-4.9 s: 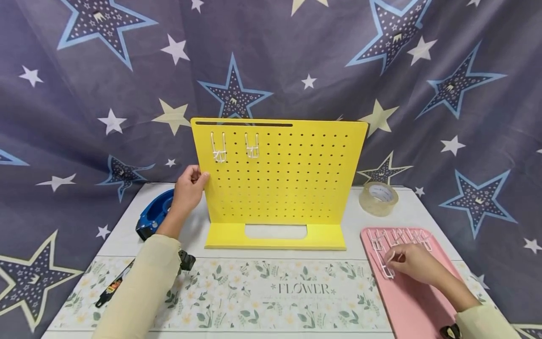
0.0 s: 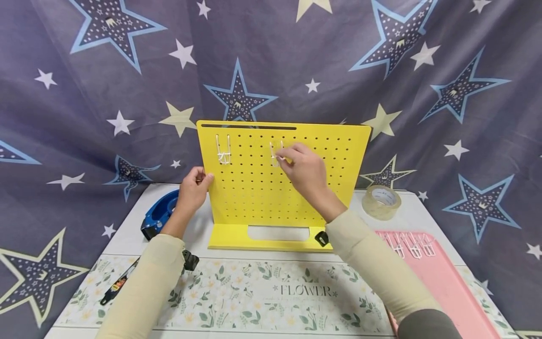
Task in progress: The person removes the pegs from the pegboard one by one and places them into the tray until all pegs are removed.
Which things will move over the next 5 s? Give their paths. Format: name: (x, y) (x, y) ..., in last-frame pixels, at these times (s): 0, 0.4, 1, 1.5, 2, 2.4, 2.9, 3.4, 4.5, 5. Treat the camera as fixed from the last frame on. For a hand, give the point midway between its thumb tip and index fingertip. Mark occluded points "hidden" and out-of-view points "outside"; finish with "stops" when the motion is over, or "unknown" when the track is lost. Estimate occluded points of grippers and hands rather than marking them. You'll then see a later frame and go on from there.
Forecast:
white double-prong peg hook: (277, 154) (309, 163) (366, 188) (409, 224) (410, 260) (410, 272) stops
right hand: (272, 156) (303, 165) (361, 189) (403, 222) (403, 258) (403, 271) (403, 275) (410, 264) (348, 205) (325, 199)

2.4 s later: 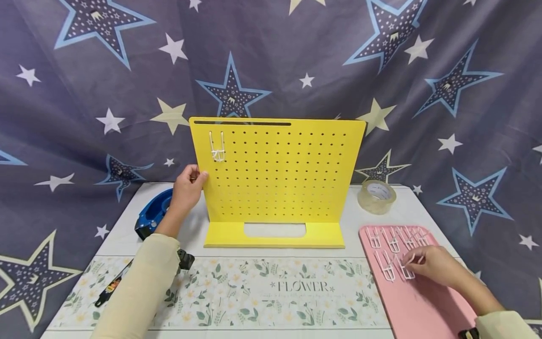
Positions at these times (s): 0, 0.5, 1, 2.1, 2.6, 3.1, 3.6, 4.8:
right hand: (398, 265) (399, 269) (405, 258) (343, 201) (320, 195) (278, 176) (235, 156) (213, 149)

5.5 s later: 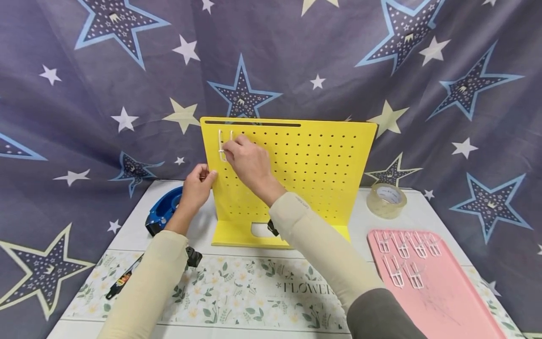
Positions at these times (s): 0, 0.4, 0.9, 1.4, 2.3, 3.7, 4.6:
white double-prong peg hook: (224, 146) (225, 146) (253, 157) (307, 171) (388, 204) (435, 276) (434, 276)
right hand: (220, 148) (221, 149) (249, 159) (303, 174) (384, 206) (429, 274) (428, 275)

